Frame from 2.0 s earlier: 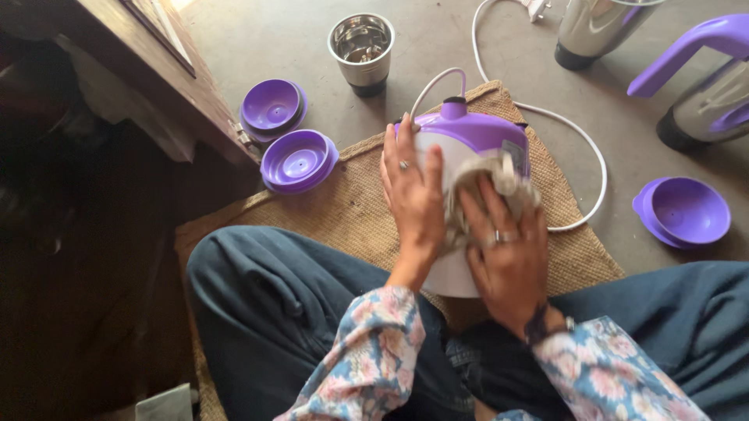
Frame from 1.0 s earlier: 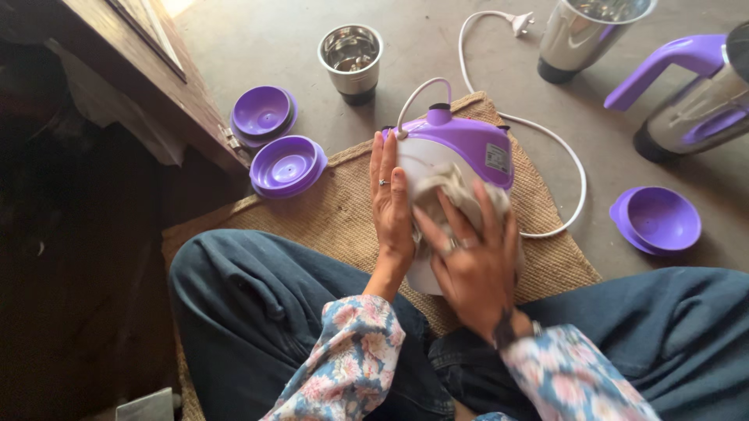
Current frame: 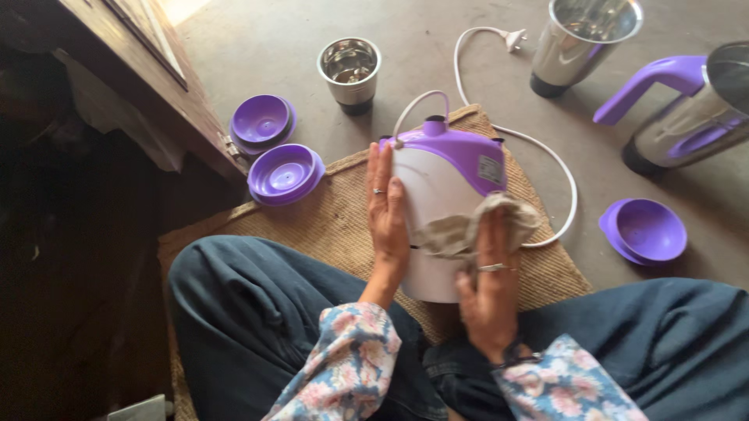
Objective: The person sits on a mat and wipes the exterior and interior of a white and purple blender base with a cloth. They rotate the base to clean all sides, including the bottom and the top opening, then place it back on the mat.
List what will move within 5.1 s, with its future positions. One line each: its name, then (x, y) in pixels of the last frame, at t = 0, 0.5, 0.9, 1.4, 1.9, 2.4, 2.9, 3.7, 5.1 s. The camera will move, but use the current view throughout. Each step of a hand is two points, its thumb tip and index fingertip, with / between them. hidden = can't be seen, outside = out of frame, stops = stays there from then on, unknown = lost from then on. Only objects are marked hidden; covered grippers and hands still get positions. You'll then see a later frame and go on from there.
white and purple blender base: (447, 207) (446, 204) (445, 206) (443, 198) (439, 205) (428, 211) (433, 202) (481, 208) (420, 197)
beige cloth: (482, 228) (448, 127) (500, 196) (445, 228) (496, 126) (472, 242) (442, 138) (430, 242) (411, 185)
left hand: (395, 182)/(385, 147) (400, 177)/(379, 143) (397, 178)/(378, 143) (405, 185)/(377, 148) (403, 181)/(374, 145) (384, 182)/(358, 156) (392, 175)/(370, 146) (419, 178)/(415, 158) (367, 167)/(358, 160)
right hand: (461, 267)/(480, 211) (455, 133)/(449, 102) (503, 215)/(515, 180) (424, 282)/(402, 242) (501, 149)/(486, 140) (469, 289)/(467, 232) (470, 160)/(455, 120) (421, 285)/(413, 246) (395, 232)/(401, 203)

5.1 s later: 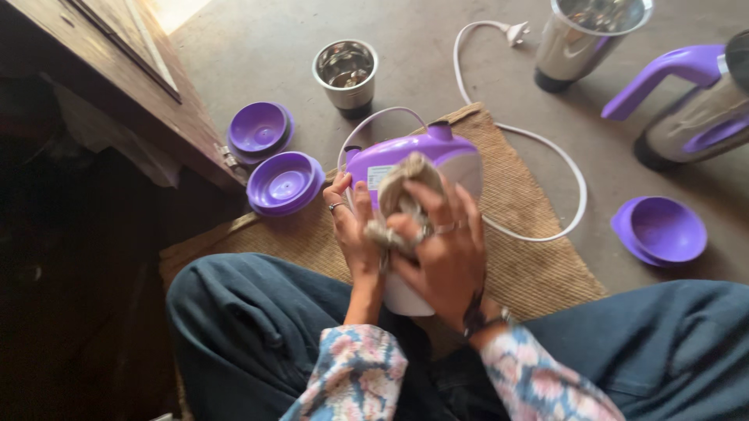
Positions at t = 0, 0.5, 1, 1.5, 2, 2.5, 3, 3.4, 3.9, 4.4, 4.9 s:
white and purple blender base: (415, 210) (409, 217) (410, 225) (398, 223) (412, 227) (395, 220) (412, 223) (409, 222) (418, 203) (414, 214) (413, 226)
beige cloth: (405, 201) (474, 174) (442, 180) (444, 162) (447, 258) (440, 138) (486, 241) (421, 263) (433, 139) (448, 249) (412, 168)
left hand: (360, 182)/(351, 174) (376, 183)/(355, 168) (404, 191)/(369, 157) (402, 197)/(380, 158) (401, 198)/(380, 158) (403, 195)/(380, 156) (395, 194)/(372, 157) (380, 199)/(358, 163) (391, 187)/(369, 152) (389, 194)/(368, 156) (395, 199)/(379, 163)
right hand: (390, 249)/(395, 220) (471, 170)/(476, 138) (439, 215)/(434, 160) (452, 187)/(439, 151) (449, 293)/(435, 251) (466, 140)/(447, 108) (485, 267)/(484, 238) (416, 297)/(423, 247) (454, 141)/(444, 119) (462, 283)/(460, 236) (416, 154)/(395, 135)

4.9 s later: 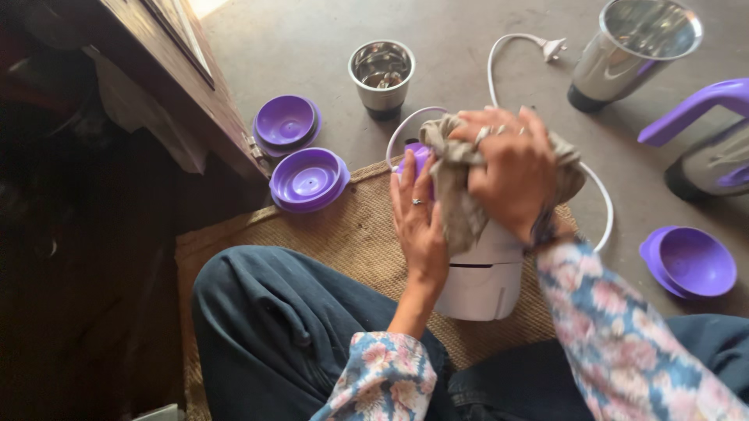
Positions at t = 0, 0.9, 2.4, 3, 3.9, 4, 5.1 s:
white and purple blender base: (474, 228) (485, 206) (508, 219) (451, 235) (467, 208) (467, 208) (502, 167)
beige cloth: (468, 170) (476, 233) (549, 232) (523, 213) (615, 163) (609, 170) (526, 252)
left hand: (443, 199)/(430, 162) (431, 189)/(419, 150) (448, 180)/(441, 151) (618, 329)/(586, 252) (558, 230)/(540, 223) (582, 171)/(568, 173) (464, 153)/(447, 114)
right hand: (473, 155)/(454, 134) (472, 248)/(473, 205) (536, 237)/(524, 229) (513, 287)/(507, 261) (633, 136)/(624, 102) (639, 146)/(618, 113) (536, 246)/(550, 212)

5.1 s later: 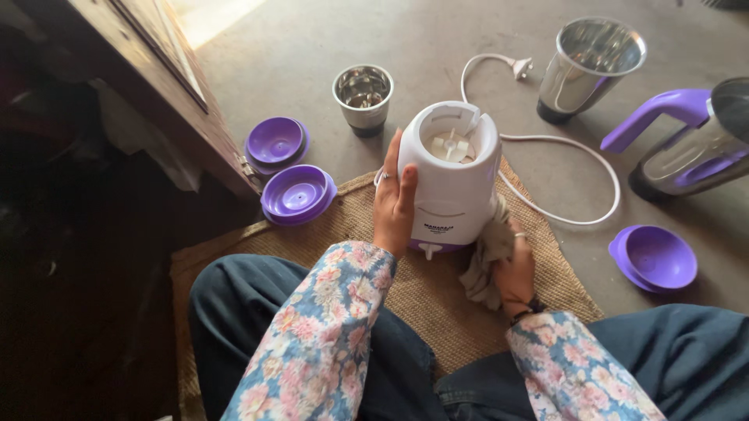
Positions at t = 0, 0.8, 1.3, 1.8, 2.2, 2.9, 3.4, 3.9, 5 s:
white and purple blender base: (447, 178) (415, 189) (376, 242) (447, 176) (441, 184) (446, 182) (441, 179) (437, 192) (444, 177)
beige cloth: (489, 255) (487, 257) (426, 112) (429, 206) (464, 159) (500, 189) (498, 142) (450, 108) (487, 178)
left hand: (410, 167)/(399, 132) (392, 171)/(392, 164) (362, 174)/(381, 156) (360, 169)/(367, 160) (394, 173)/(391, 150) (432, 185)/(399, 139) (398, 186)/(388, 160) (317, 171)/(322, 158) (421, 190)/(401, 159)
right hand: (498, 249)/(509, 217) (517, 246)/(523, 210) (473, 72)/(462, 27) (379, 245)/(375, 224) (480, 163)/(477, 122) (496, 171)/(490, 178) (499, 127)/(488, 129) (397, 141)/(412, 137) (499, 172)/(488, 169)

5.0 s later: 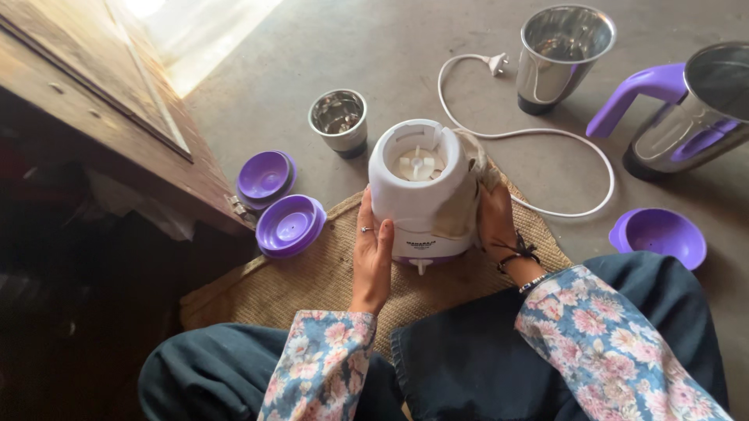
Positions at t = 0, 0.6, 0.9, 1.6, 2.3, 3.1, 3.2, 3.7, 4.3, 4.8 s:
beige cloth: (466, 187) (473, 224) (443, 162) (485, 209) (497, 197) (427, 197) (427, 235) (413, 265) (491, 131) (493, 203)
left hand: (388, 219)/(369, 187) (386, 224)/(363, 191) (387, 224)/(361, 193) (403, 235)/(364, 195) (403, 234)/(359, 195) (386, 232)/(369, 200) (377, 222)/(370, 196) (417, 258)/(366, 199) (414, 237)/(366, 191) (415, 239)/(364, 195)
right hand: (476, 181)/(467, 177) (479, 199)/(472, 170) (466, 164)/(466, 121) (485, 185)/(476, 181) (487, 186)/(483, 180) (388, 227)/(370, 204) (378, 257)/(353, 242) (431, 277)/(420, 245) (525, 144)/(531, 145) (490, 194)/(486, 184)

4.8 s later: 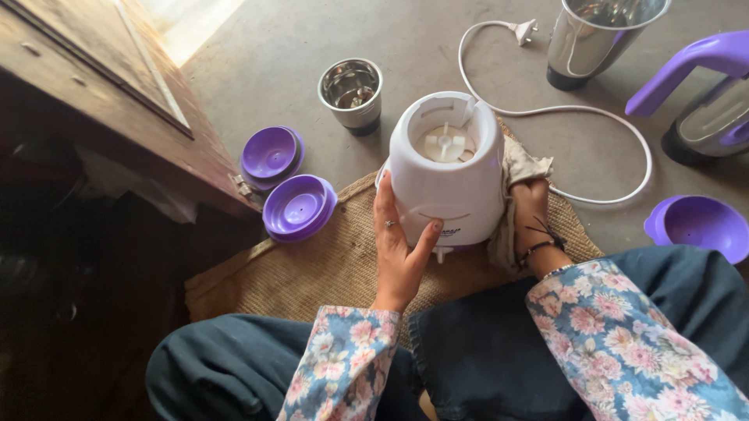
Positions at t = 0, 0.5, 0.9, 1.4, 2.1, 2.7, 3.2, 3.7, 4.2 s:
beige cloth: (517, 187) (475, 101) (521, 170) (512, 191) (525, 191) (480, 168) (513, 211) (506, 151) (518, 207)
right hand: (514, 178)/(510, 167) (498, 95)/(481, 90) (508, 155)/(491, 152) (525, 189)/(528, 154) (504, 177)/(510, 159) (503, 155)/(513, 114) (496, 189)/(496, 174) (515, 156)/(519, 131) (507, 172)/(506, 168)

